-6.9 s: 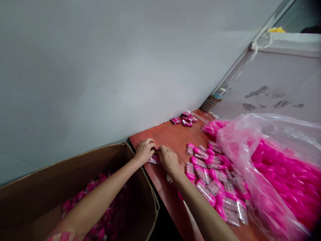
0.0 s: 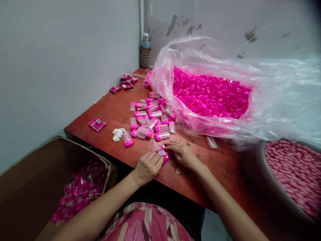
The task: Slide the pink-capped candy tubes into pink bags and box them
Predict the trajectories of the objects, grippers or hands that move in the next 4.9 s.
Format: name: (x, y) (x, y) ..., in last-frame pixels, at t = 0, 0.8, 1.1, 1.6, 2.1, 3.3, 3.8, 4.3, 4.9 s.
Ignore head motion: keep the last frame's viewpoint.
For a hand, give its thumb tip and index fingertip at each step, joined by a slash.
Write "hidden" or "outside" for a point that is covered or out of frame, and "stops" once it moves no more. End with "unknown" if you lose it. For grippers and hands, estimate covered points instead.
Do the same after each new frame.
pink printed bag: hidden hidden hidden hidden hidden (145, 152) (121, 163) (113, 151) (143, 147)
pink-capped candy tube: (127, 139) (127, 139) (127, 139) (127, 139) (127, 139) (127, 139) (128, 140) (138, 139) (154, 156)
left hand: (162, 162)/(166, 160) (150, 156)/(160, 150) (152, 161)/(160, 153) (123, 139)/(122, 131) (148, 153)/(150, 142) (147, 155)/(150, 157) (122, 161)/(125, 163) (113, 148)/(115, 148) (144, 145)/(145, 151)
right hand: (173, 149)/(164, 148) (167, 151)/(160, 146) (169, 156)/(166, 149) (165, 152)/(161, 144) (178, 153)/(175, 148) (151, 154)/(151, 150) (129, 140)/(123, 138) (130, 146)/(131, 146) (150, 160)/(149, 163)

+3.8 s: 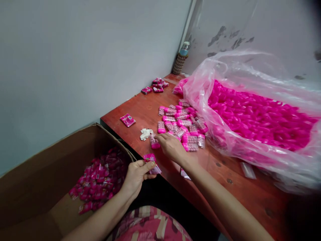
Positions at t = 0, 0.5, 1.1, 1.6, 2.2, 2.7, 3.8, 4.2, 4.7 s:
pink printed bag: (151, 163) (144, 149) (178, 154) (190, 155) (186, 153) (193, 167) (189, 156) (188, 160) hidden
pink-capped candy tube: (154, 141) (166, 143) (183, 166) (190, 167) (189, 169) (183, 183) (189, 175) (189, 172) hidden
left hand: (154, 162)/(154, 165) (146, 146)/(146, 147) (181, 153)/(179, 159) (198, 165)/(194, 171) (194, 162)/(191, 166) (197, 179)/(191, 183) (198, 164)/(196, 166) (200, 172)/(196, 178) (180, 174)/(179, 163)
right hand: (160, 142)/(154, 139) (162, 150)/(162, 150) (184, 170)/(180, 173) (189, 172)/(187, 176) (196, 175)/(193, 170) (207, 169)/(201, 163) (197, 180)/(196, 174) (194, 174)/(196, 177) (221, 176)/(215, 181)

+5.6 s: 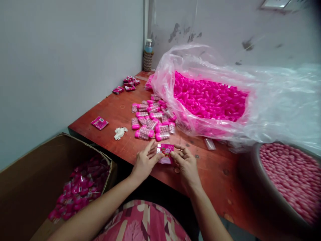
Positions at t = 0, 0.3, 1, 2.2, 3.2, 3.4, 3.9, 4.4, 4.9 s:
pink printed bag: (165, 153) (155, 156) (146, 144) (163, 143) (162, 146) (163, 145) (161, 150) (109, 153) hidden
pink-capped candy tube: (162, 137) (162, 137) (168, 149) (165, 159) (165, 161) (166, 159) (164, 165) (111, 156) hidden
left hand: (163, 155)/(160, 142) (155, 152)/(158, 154) (144, 141)/(145, 143) (166, 149)/(166, 153) (165, 151)/(166, 156) (168, 154)/(169, 158) (165, 155)/(165, 161) (104, 160)/(123, 153) (163, 155)/(166, 150)
right hand: (172, 151)/(174, 146) (165, 141)/(162, 138) (169, 149)/(170, 151) (167, 157)/(168, 159) (167, 159)/(168, 160) (167, 160)/(169, 160) (167, 164)/(168, 161) (164, 160)/(166, 158) (175, 160)/(174, 160)

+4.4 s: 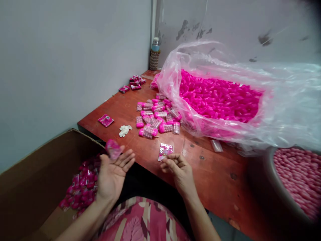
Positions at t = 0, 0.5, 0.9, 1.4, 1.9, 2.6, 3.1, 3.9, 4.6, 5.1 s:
pink printed bag: hidden hidden (168, 152) (153, 151) (149, 141) (161, 137) (164, 139) (153, 147) hidden hidden
pink-capped candy tube: (166, 128) (166, 128) (166, 128) (163, 127) (168, 143) (166, 152) (167, 153) (158, 160) hidden hidden
left hand: (108, 155)/(127, 150) (167, 154)/(169, 149) (167, 156)/(167, 143) (155, 148)/(154, 153) (147, 138)/(147, 139) (160, 139)/(160, 141) (168, 145)/(167, 150) (157, 155)/(159, 162) (166, 153)/(167, 149) (165, 152)/(167, 153)
right hand: (167, 159)/(169, 157) (179, 159)/(177, 160) (173, 149)/(175, 145) (167, 129)/(166, 123) (167, 148)/(168, 149) (165, 156)/(165, 156) (166, 153)/(166, 155) (160, 155)/(164, 156) (178, 155)/(177, 159) (169, 148)/(171, 143)

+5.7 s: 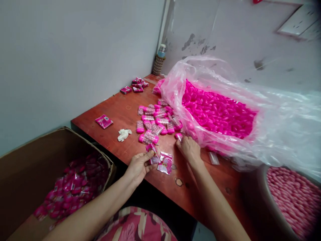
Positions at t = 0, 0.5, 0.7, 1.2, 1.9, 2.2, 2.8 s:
pink printed bag: (153, 153) (158, 149) (160, 151) (160, 151) (160, 148) (164, 148) (167, 150)
pink-capped candy tube: (179, 138) (169, 166) (172, 166) (183, 164) (166, 164) (168, 164) (170, 167)
left hand: (153, 152)/(153, 155) (157, 148)/(157, 148) (158, 148)/(158, 148) (157, 148)/(157, 149) (159, 148)/(159, 151) (167, 152)/(165, 154) (173, 158)/(171, 162)
right hand: (179, 139)/(183, 140) (172, 170)/(167, 169) (176, 169)/(171, 166) (183, 169)/(183, 166) (167, 170)/(164, 172) (167, 170)/(166, 171) (170, 170)/(167, 172)

